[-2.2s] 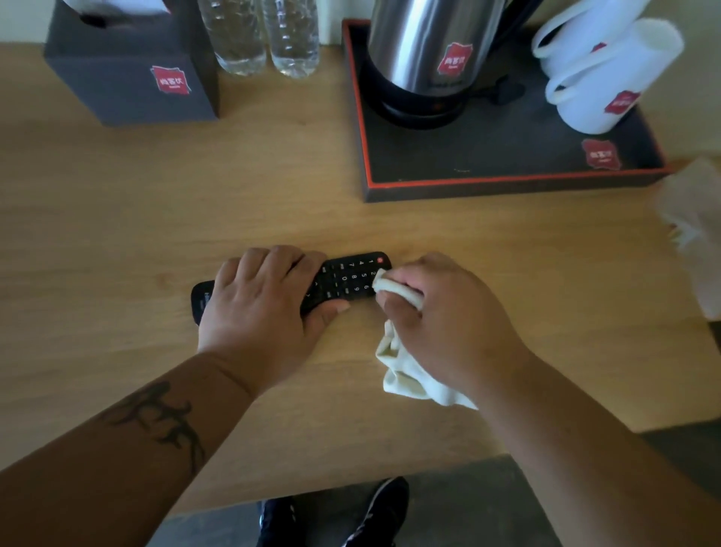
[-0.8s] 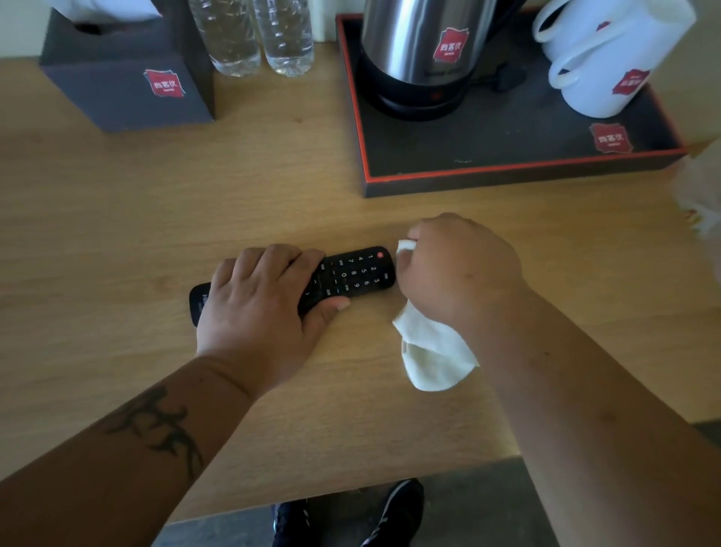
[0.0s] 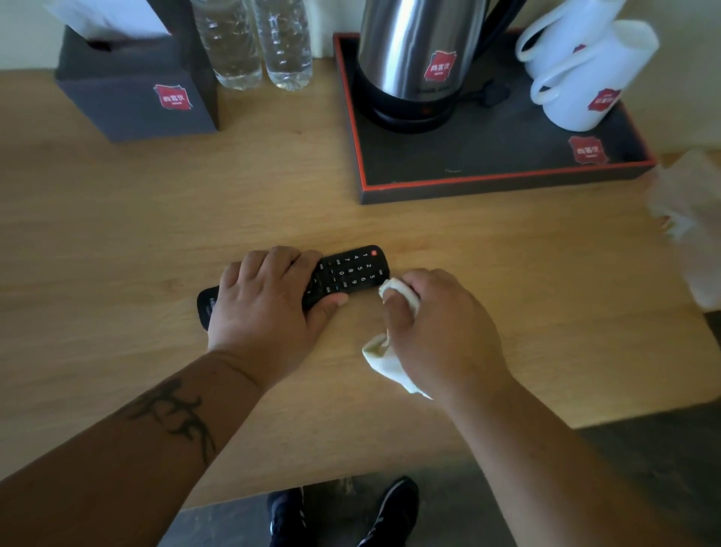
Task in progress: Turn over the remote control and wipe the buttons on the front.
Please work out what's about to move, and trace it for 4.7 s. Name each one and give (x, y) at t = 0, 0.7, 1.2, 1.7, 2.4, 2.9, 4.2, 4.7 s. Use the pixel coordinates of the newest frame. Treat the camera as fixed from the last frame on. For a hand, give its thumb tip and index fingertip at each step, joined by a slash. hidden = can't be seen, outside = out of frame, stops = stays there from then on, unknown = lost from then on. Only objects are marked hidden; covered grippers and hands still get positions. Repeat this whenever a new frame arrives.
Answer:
black remote control: (294, 288) (278, 282) (300, 286) (306, 286) (295, 279) (313, 291) stops
white cleaning cloth: (394, 344) (375, 358) (335, 323) (353, 334) (377, 338) (403, 339) (368, 302) (368, 313)
left hand: (342, 291)/(311, 259) (286, 344)/(269, 308) (317, 337)/(268, 264) (310, 336)/(272, 263) (313, 325)/(284, 276) (290, 309)/(307, 251) (305, 318)/(286, 273) (301, 323)/(269, 284)
right hand: (389, 287)/(385, 284) (348, 284)/(346, 288) (302, 253)/(302, 253) (320, 266)/(317, 268) (348, 272)/(338, 268) (373, 272)/(366, 264) (300, 293)/(304, 290) (290, 272)/(290, 278)

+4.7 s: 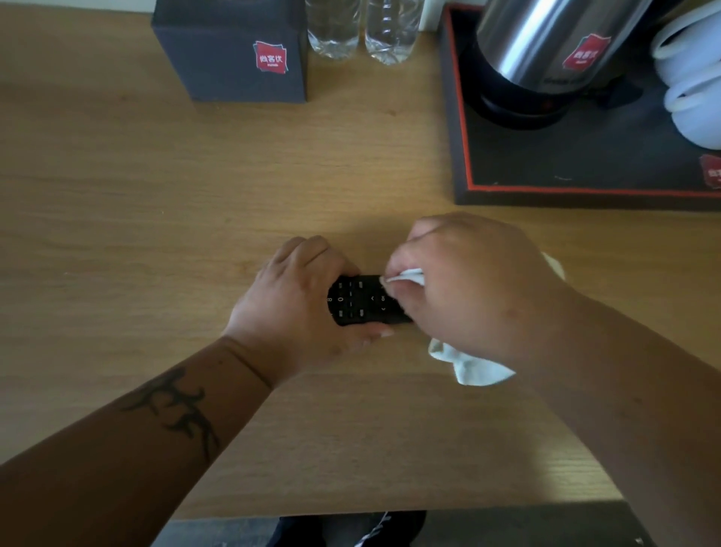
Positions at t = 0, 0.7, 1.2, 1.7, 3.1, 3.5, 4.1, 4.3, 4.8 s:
white cleaning cloth: (475, 336) (458, 325) (455, 332) (457, 327) (545, 353) (551, 363) (555, 337) (538, 320) (548, 341)
right hand: (388, 275)/(382, 280) (351, 283)/(349, 287) (357, 294)/(356, 298) (364, 281)/(360, 282) (498, 287)/(485, 279) (510, 301)/(493, 288) (489, 321)/(474, 305) (434, 305)/(424, 292) (449, 314)/(439, 308)

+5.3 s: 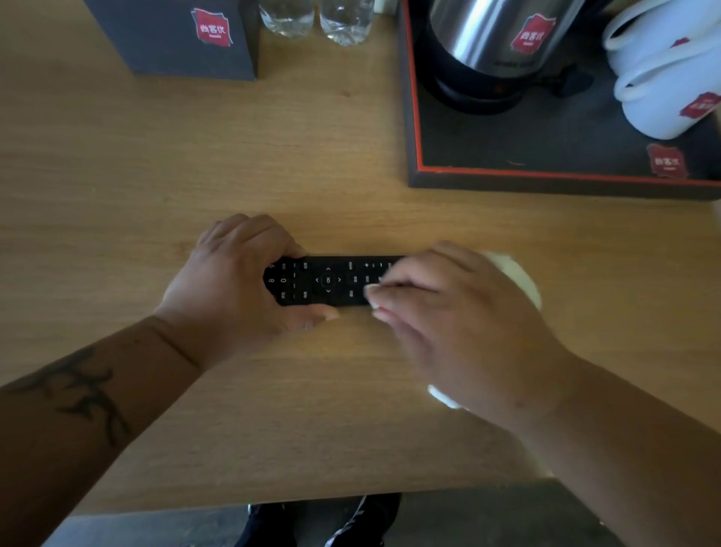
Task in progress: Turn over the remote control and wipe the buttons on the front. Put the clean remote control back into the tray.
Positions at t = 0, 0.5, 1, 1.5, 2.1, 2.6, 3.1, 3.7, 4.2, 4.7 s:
black remote control: (340, 280) (339, 278) (340, 277) (338, 279) (335, 277) (338, 275) (336, 277) (340, 277) (389, 268) (527, 126)
white cleaning cloth: (479, 325) (468, 344) (452, 341) (413, 385) (396, 381) (394, 381) (422, 349) (294, 168) stops
left hand: (332, 313)/(297, 263) (330, 309)/(295, 261) (330, 310)/(292, 262) (328, 309)/(295, 262) (333, 311)/(294, 262) (331, 310)/(295, 264) (330, 309)/(296, 264) (331, 309)/(295, 259) (318, 319)/(275, 233) (310, 299)/(236, 223)
right hand: (386, 308)/(376, 299) (435, 259)/(425, 249) (343, 323)/(341, 323) (356, 307)/(351, 298) (344, 301)/(340, 292) (332, 297)/(332, 297) (435, 326)/(434, 303) (318, 147)/(362, 74) (413, 293)/(400, 229) (558, 154)/(546, 97)

